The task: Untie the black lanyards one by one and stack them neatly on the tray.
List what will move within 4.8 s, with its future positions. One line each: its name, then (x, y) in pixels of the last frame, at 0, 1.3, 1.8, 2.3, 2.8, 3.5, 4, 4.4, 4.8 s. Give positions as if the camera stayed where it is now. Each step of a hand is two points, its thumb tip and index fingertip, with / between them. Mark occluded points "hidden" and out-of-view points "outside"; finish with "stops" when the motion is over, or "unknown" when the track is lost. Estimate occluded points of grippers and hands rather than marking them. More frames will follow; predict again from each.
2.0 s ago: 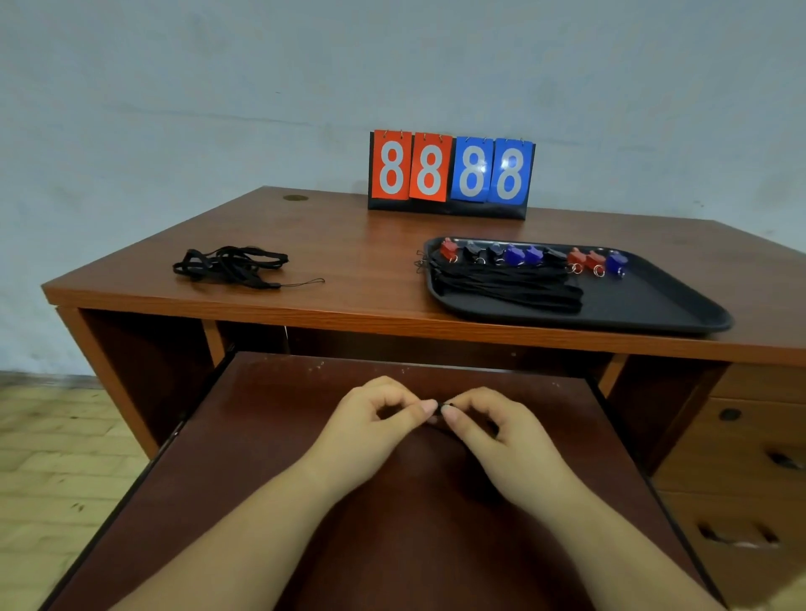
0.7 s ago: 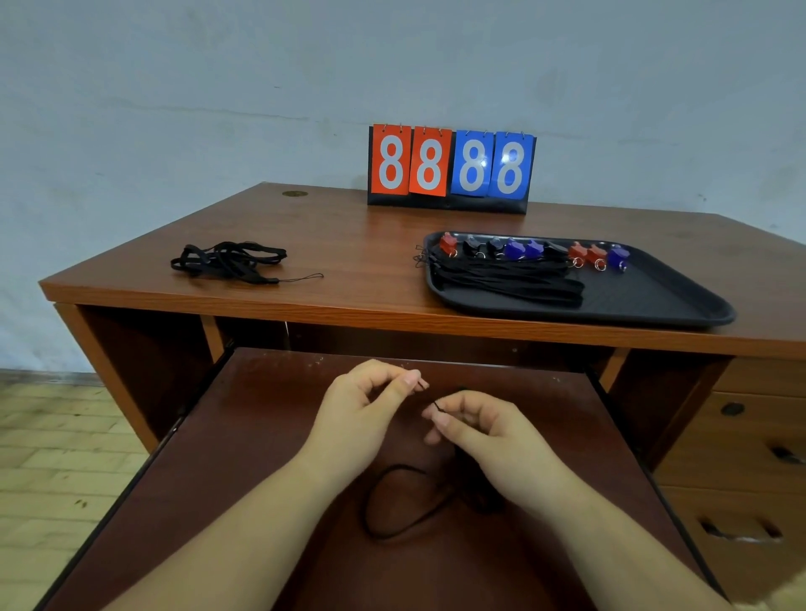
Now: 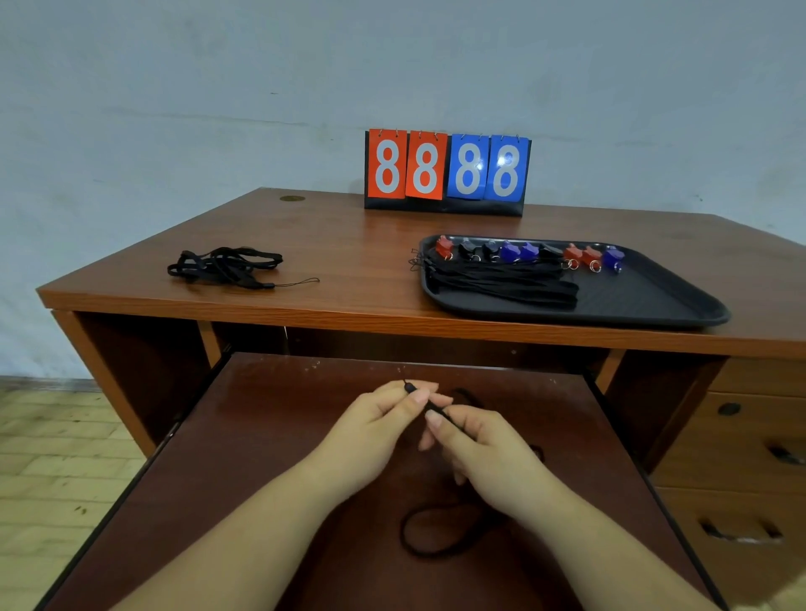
black lanyard: (456, 504) (425, 437) (377, 415) (383, 416) (404, 396) (409, 423) (431, 442) (422, 473) (434, 384)
left hand: (421, 385)/(449, 408) (438, 405)/(437, 450) (374, 356)/(369, 398) (382, 365)/(382, 409) (340, 343)/(364, 364) (408, 357)/(441, 356) (383, 343)/(430, 348) (418, 366)/(460, 374) (338, 332)/(375, 320)
right hand: (425, 411)/(421, 448) (443, 397)/(448, 439) (438, 399)/(451, 444) (449, 397)/(459, 439) (472, 380)/(479, 419) (425, 413)/(417, 374) (421, 400)/(392, 423) (397, 425)/(399, 439) (450, 379)/(448, 411)

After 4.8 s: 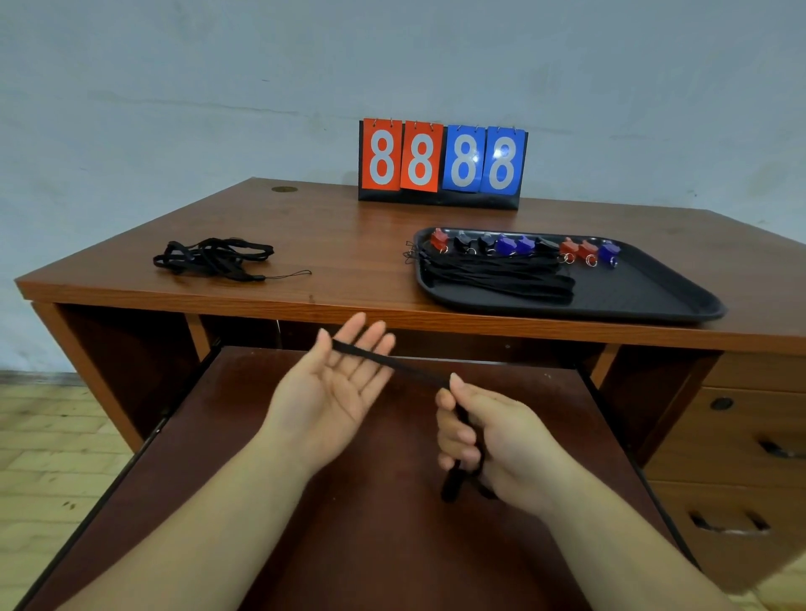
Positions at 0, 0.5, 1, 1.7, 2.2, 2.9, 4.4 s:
black lanyard: (428, 379) (422, 418) (426, 391) (421, 388) (423, 432) (425, 406) (423, 454)
left hand: (330, 326)/(368, 314) (426, 389)/(429, 424) (357, 354)/(362, 395) (314, 343)/(336, 368) (427, 394)/(420, 429) (416, 393)/(405, 432) (434, 403)/(446, 380)
right hand: (445, 373)/(442, 406) (438, 385)/(441, 426) (475, 365)/(472, 397) (527, 357)/(526, 377) (436, 389)/(446, 431) (470, 368)/(460, 374) (434, 402)/(434, 396)

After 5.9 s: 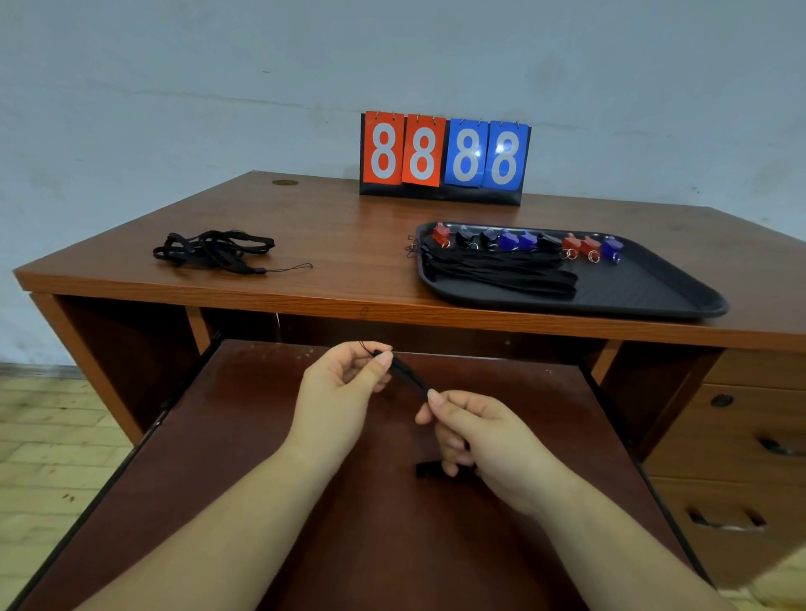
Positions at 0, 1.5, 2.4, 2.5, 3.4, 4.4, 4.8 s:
black lanyard: (421, 391) (452, 304) (502, 284) stops
black lanyard: (220, 256) (220, 256) (220, 256) (220, 256) (221, 257) (364, 267) (388, 259)
left hand: (385, 354)/(395, 348) (354, 299)/(358, 297) (441, 262)/(436, 261) (439, 258)/(428, 248) (230, 263)/(229, 255) (328, 258)/(337, 277) (361, 253)/(371, 277)
right hand: (423, 392)/(414, 423) (543, 279)/(546, 320) (564, 281)/(578, 283) (564, 282)/(577, 275) (253, 278)/(267, 254) (494, 253)/(479, 255) (436, 222)/(422, 214)

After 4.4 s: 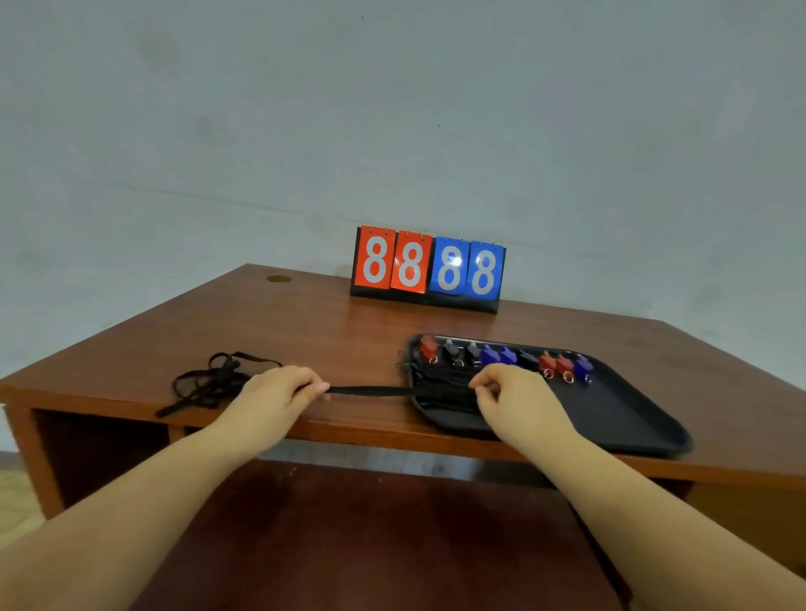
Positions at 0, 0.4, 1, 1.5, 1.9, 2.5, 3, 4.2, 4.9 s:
black lanyard: (359, 391) (383, 387) (396, 364) (423, 438) (395, 557) (400, 539) (406, 561) (416, 530) (389, 517)
left hand: (325, 381)/(331, 398) (358, 379)/(365, 402) (314, 360)/(320, 383) (430, 394)/(448, 383) (380, 491)/(388, 516) (421, 529)/(437, 506) (427, 535)/(425, 566) (347, 467)/(370, 487) (340, 470)/(359, 492)
right hand: (481, 383)/(467, 382) (430, 358)/(417, 345) (462, 349)/(461, 374) (429, 385)/(426, 415) (428, 509)/(428, 520) (428, 535)/(425, 523) (428, 524)/(434, 487) (465, 494)/(460, 538) (441, 505)/(444, 560)

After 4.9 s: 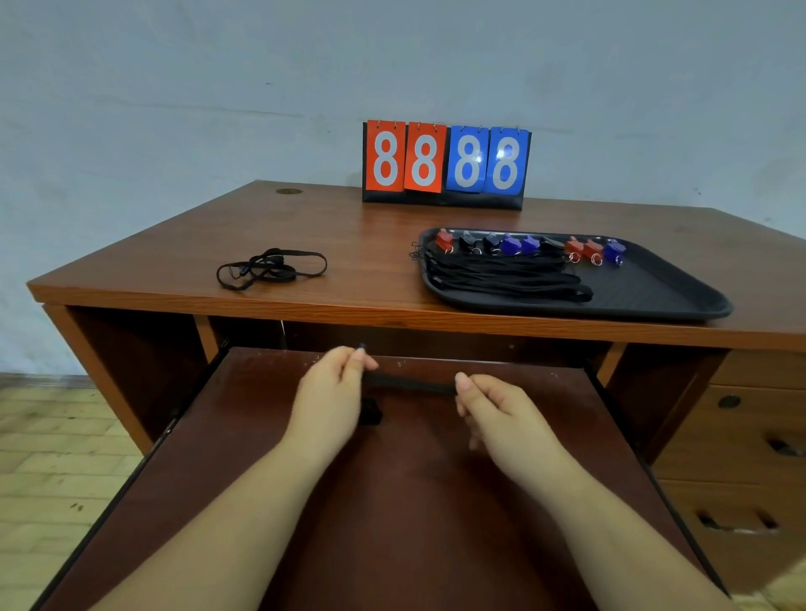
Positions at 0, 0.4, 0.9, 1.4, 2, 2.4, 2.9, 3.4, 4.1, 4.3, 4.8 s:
black lanyard: (405, 384) (415, 371) (417, 378) (425, 383) (447, 427) (447, 429) (438, 427) (435, 424) (443, 392) (448, 390) (450, 390)
left hand: (356, 347)/(376, 366) (347, 345)/(367, 361) (363, 357)/(382, 375) (372, 362)/(389, 380) (426, 385)/(450, 395) (437, 389)/(462, 400) (441, 381)/(461, 378) (428, 370)/(448, 379) (392, 349)/(415, 359) (403, 355)/(425, 361) (412, 358)/(422, 368)
right hand: (456, 371)/(460, 417) (498, 349)/(489, 382) (500, 355)/(497, 342) (504, 349)/(497, 340) (442, 396)/(445, 384) (446, 390)/(448, 380) (442, 382)/(417, 391) (441, 379)/(434, 419) (455, 367)/(453, 430) stops

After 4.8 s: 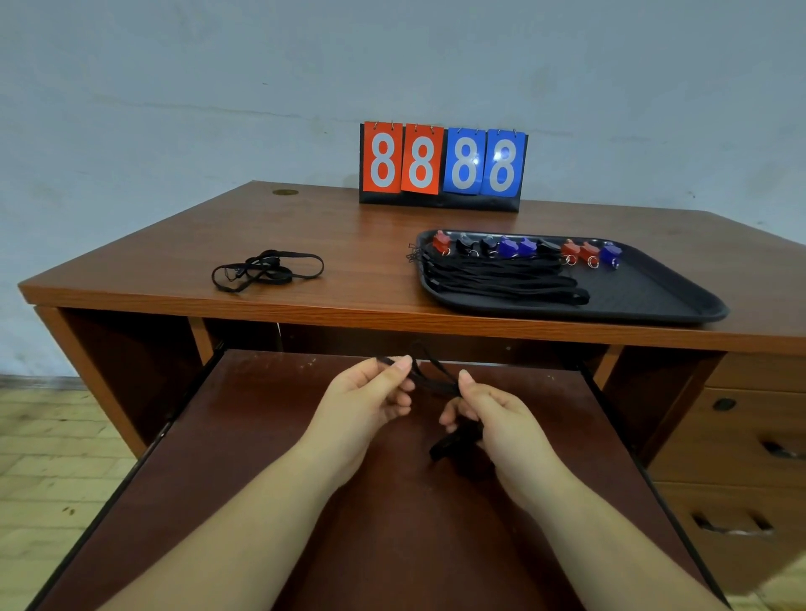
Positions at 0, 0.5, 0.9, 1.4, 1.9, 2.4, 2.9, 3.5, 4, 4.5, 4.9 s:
black lanyard: (447, 393) (446, 394) (429, 371) (447, 345) (507, 287) (516, 285) (506, 285) (509, 293) stops
black lanyard: (264, 270) (264, 270) (264, 270) (264, 270) (264, 270) (264, 270) (264, 270) (264, 270) (262, 271) (365, 322) (437, 394)
left hand: (409, 361)/(419, 371) (400, 352)/(399, 368) (354, 334)/(364, 347) (373, 336)/(376, 353) (410, 278)/(413, 277) (438, 263)/(438, 268) (438, 266)/(427, 258) (270, 274)/(245, 246) (263, 266)/(250, 253) (338, 295)/(355, 317) (421, 369)/(435, 428)
right hand: (457, 369)/(448, 431) (450, 370)/(448, 435) (475, 362)/(478, 413) (520, 324)/(503, 358) (598, 298)/(584, 285) (585, 288)/(587, 287) (572, 292)/(581, 280) (335, 301)/(340, 286) (276, 268)/(284, 260) (388, 320)/(381, 325) (440, 385)/(434, 356)

